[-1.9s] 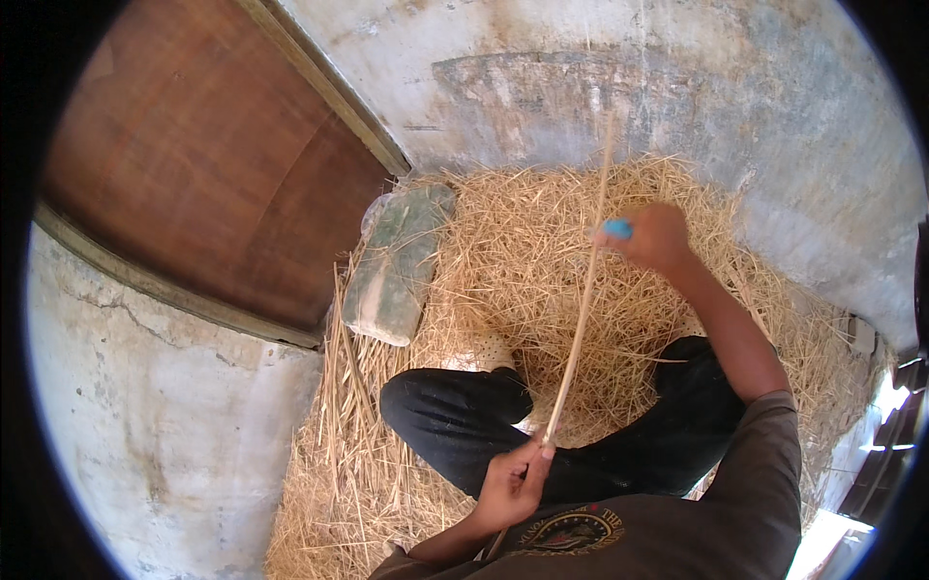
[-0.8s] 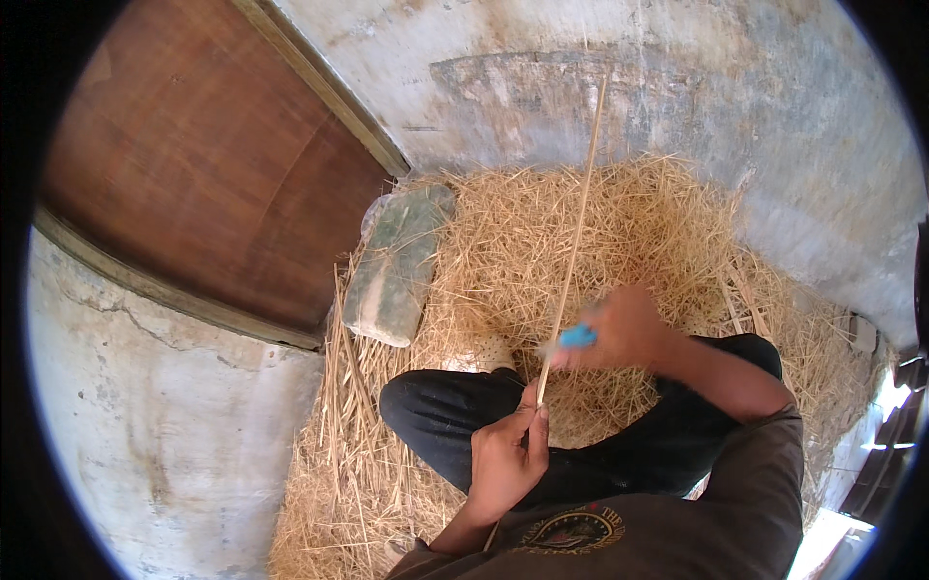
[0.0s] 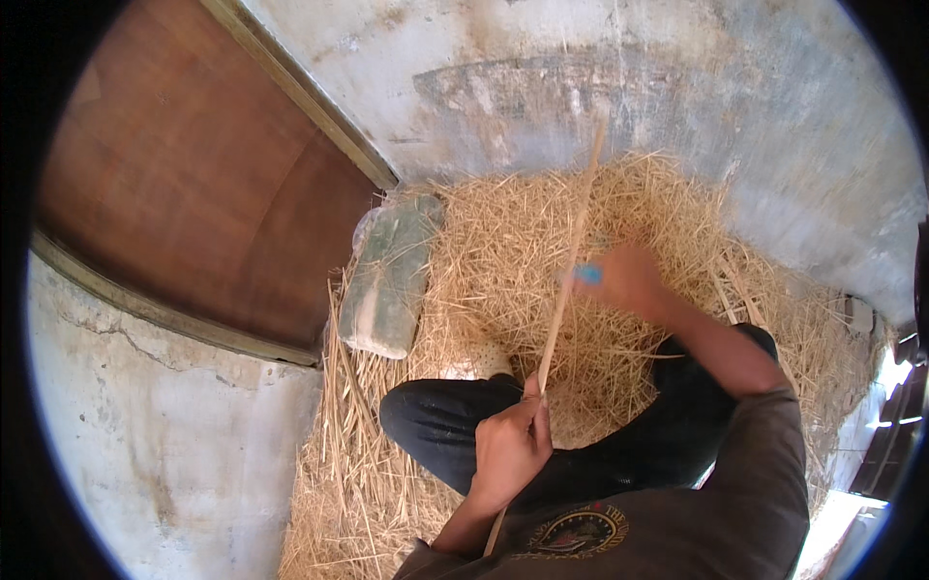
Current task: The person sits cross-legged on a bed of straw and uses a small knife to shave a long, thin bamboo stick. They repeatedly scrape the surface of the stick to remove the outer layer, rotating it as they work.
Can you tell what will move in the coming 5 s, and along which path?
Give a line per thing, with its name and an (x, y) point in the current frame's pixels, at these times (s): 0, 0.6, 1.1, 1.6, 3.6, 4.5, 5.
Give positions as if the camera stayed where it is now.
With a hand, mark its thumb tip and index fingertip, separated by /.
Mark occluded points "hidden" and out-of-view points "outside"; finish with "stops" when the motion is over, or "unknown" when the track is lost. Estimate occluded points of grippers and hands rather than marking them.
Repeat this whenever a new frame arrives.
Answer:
long thin bamboo stick: (552, 342) (548, 349) (588, 393) (542, 333) (532, 339) (561, 352) (608, 379)
small blue-handled knife: (586, 273) (596, 244) (688, 159) (563, 353) (565, 314) (597, 257) (686, 156)
left hand: (543, 407)/(541, 394) (537, 422)/(536, 422) (545, 488)/(551, 478) (511, 387)/(537, 402) (523, 397)/(536, 407) (555, 436)/(556, 439) (573, 496)/(576, 495)
right hand: (569, 294)/(611, 287) (576, 259)/(617, 263) (667, 149)/(692, 184) (551, 369)/(592, 342) (548, 331)/(596, 316) (577, 271)/(615, 259) (666, 148)/(691, 167)

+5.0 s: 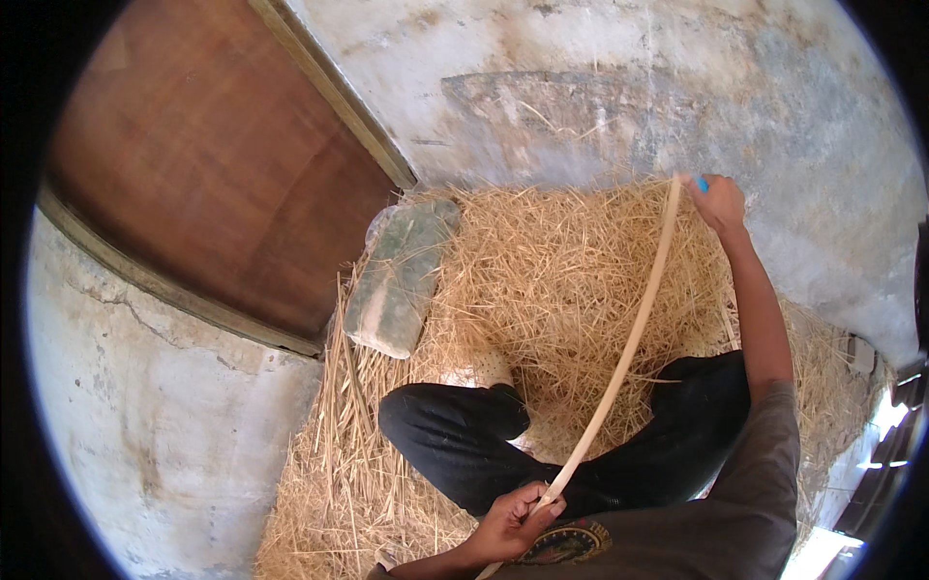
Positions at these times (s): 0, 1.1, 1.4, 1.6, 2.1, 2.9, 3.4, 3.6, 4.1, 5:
long thin bamboo stick: (607, 402) (548, 353) (570, 376) (594, 398) (530, 349) (549, 346) (571, 371) (569, 365) (604, 393) (573, 300)
small blue-handled knife: (703, 184) (587, 320) (636, 220) (689, 187) (585, 348) (570, 349) (629, 245) (621, 241) (621, 234) (621, 221)
left hand: (561, 514)/(565, 512) (538, 425)/(547, 428) (549, 458)/(555, 458) (552, 496)/(558, 494) (520, 429)/(532, 429) (530, 434)/(544, 433) (542, 466)/(554, 464) (541, 470)/(553, 468) (547, 500)/(556, 490) (529, 437)/(549, 418)
right hand: (683, 175)/(707, 195) (567, 352)/(613, 316) (610, 222)/(647, 240) (666, 174)/(691, 205) (562, 368)/(603, 347) (550, 362)/(593, 333) (598, 270)/(637, 258) (600, 247)/(635, 235) (723, 169)/(735, 199) (594, 222)/(602, 236)

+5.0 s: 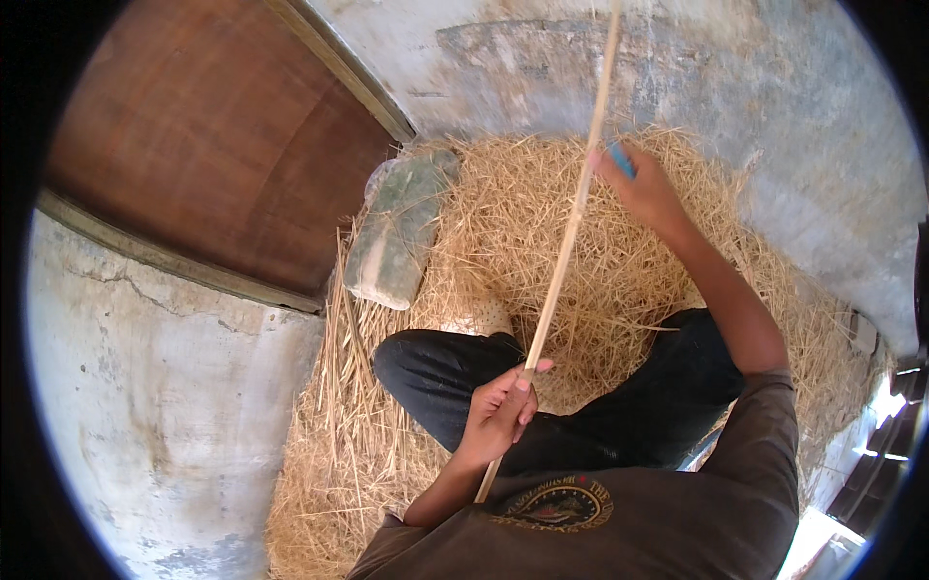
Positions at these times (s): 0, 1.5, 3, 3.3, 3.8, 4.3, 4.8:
long thin bamboo stick: (570, 236) (567, 298) (552, 254) (517, 219) (563, 255) (516, 229) (550, 256)
small blue-handled knife: (621, 159) (679, 137) (585, 199) (648, 161) (595, 197) (573, 291) (586, 227)
left hand: (525, 379)/(546, 361) (532, 417)/(535, 389) (528, 374)/(544, 351) (488, 378)/(515, 365) (530, 415)/(551, 398) (503, 362)/(529, 373) (520, 358)/(534, 380)
right hand: (592, 158)/(602, 175) (642, 121)/(671, 156) (568, 218)/(612, 200) (615, 151)/(644, 183) (587, 187)/(626, 187) (551, 321)/(592, 296) (557, 249)/(606, 239)

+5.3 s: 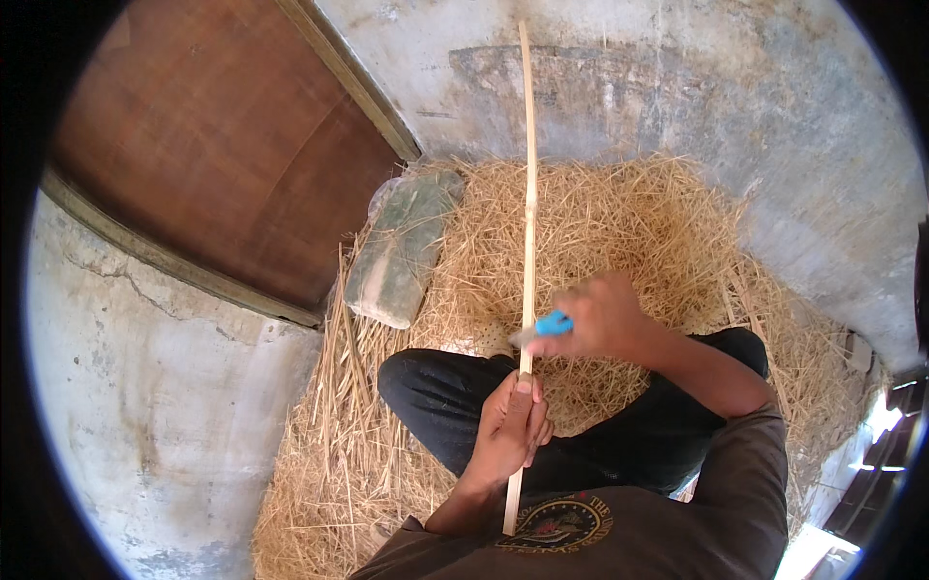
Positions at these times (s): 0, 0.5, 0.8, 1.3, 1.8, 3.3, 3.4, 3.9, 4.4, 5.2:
long thin bamboo stick: (528, 268) (554, 285) (505, 294) (556, 255) (536, 298) (560, 220) (557, 217) (486, 212) (544, 222) (532, 216)
small blue-handled knife: (552, 325) (585, 240) (674, 166) (582, 263) (695, 172) (579, 266) (577, 260) (597, 243) (568, 265) (557, 269)
left hand: (524, 380)/(542, 398) (532, 395)/(547, 415) (486, 416)/(500, 434) (533, 413)/(537, 428) (517, 437)/(522, 448) (522, 427)/(523, 430) (522, 428)/(523, 431) (482, 420)/(488, 431) (517, 435)/(516, 442) (510, 429)/(510, 435)
right hand: (538, 343)/(584, 311) (564, 260)/(610, 244) (647, 152)/(674, 184) (558, 286)/(599, 267) (669, 152)/(684, 183) (554, 283)/(598, 271) (554, 282)/(599, 264) (572, 251)/(604, 252) (547, 288)/(596, 265) (529, 291)/(575, 276)

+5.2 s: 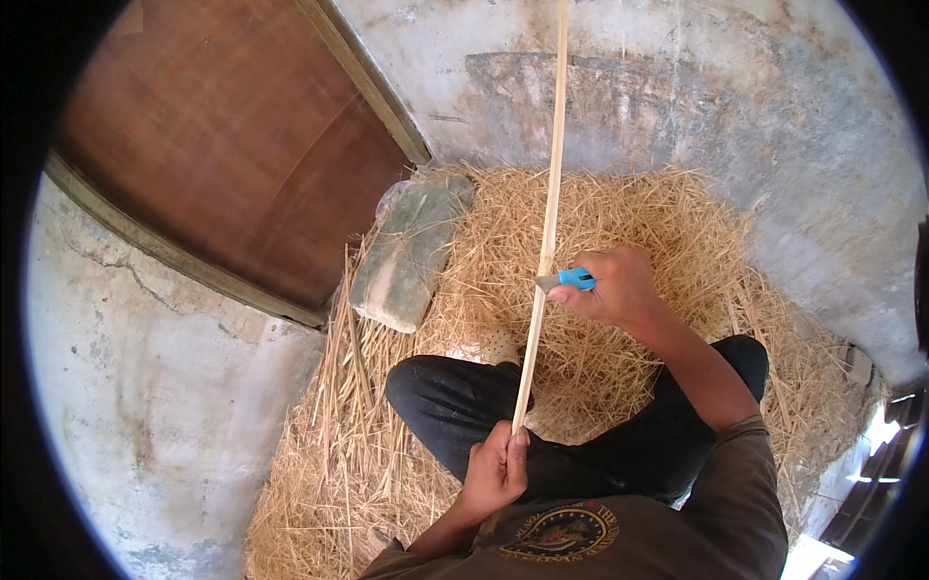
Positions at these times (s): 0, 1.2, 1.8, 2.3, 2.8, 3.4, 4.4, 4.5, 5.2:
long thin bamboo stick: (550, 225) (592, 232) (590, 188) (551, 270) (589, 241) (597, 235) (596, 252) (597, 248) (619, 261)
small blue-handled knife: (575, 278) (625, 231) (622, 127) (619, 242) (584, 312) (610, 281) (611, 264) (611, 260) (647, 242)
left hand: (524, 437)/(523, 443) (536, 433)/(541, 439) (422, 300)/(385, 251) (436, 351)/(424, 338) (533, 387)/(530, 411) (530, 415)/(519, 427) (530, 426)/(518, 437) (528, 428)/(517, 438) (544, 429)/(543, 457)
right hand: (547, 300)/(592, 285) (589, 227)/(584, 255) (578, 133)/(586, 163) (632, 252)/(635, 240) (568, 332)/(606, 311) (594, 293)/(632, 283) (598, 264)/(640, 256) (601, 259)/(643, 250) (620, 241)/(619, 261)

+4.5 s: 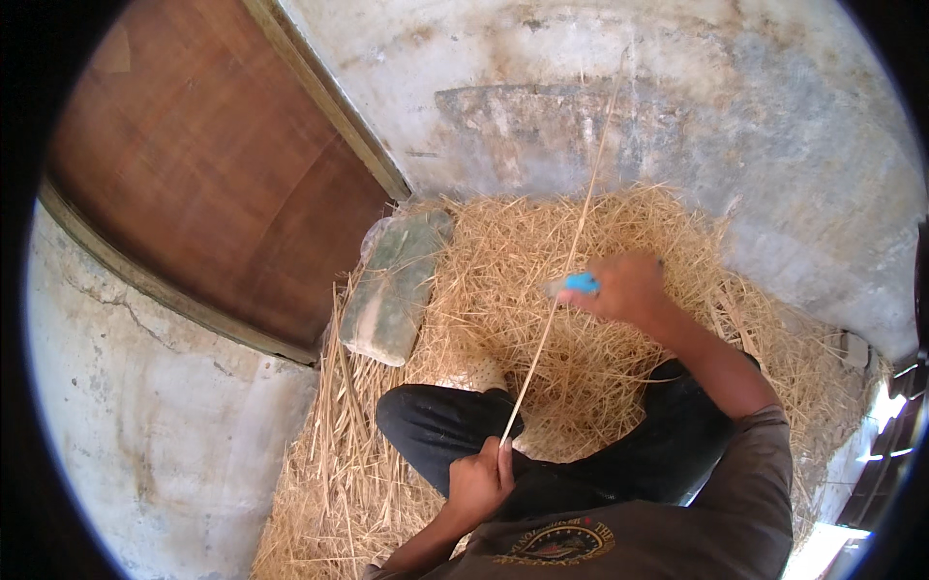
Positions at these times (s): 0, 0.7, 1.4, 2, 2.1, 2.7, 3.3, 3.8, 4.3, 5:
long thin bamboo stick: (566, 273) (585, 283) (569, 298) (553, 323) (591, 349) (548, 317) (557, 325) (550, 304) (546, 300) (549, 316)
small blue-handled knife: (579, 283) (611, 263) (603, 285) (597, 255) (685, 179) (574, 310) (599, 257) (583, 309) (578, 335) (576, 294)
left hand: (510, 447)/(501, 458) (525, 448)/(526, 475) (542, 393)/(539, 424) (537, 423)/(532, 444) (529, 444)/(524, 464) (519, 408)/(527, 440) (527, 422)/(532, 455) (527, 419)/(537, 445) (526, 415)/(541, 439) (533, 426)/(540, 450)
right hand: (568, 283)/(611, 270) (583, 264)/(586, 283) (581, 295)/(623, 293) (596, 237)/(636, 244) (644, 185)/(675, 214) (553, 335)/(595, 316) (576, 277)/(615, 260) (569, 317)/(598, 311) (559, 350)/(603, 327) (558, 305)/(602, 286)

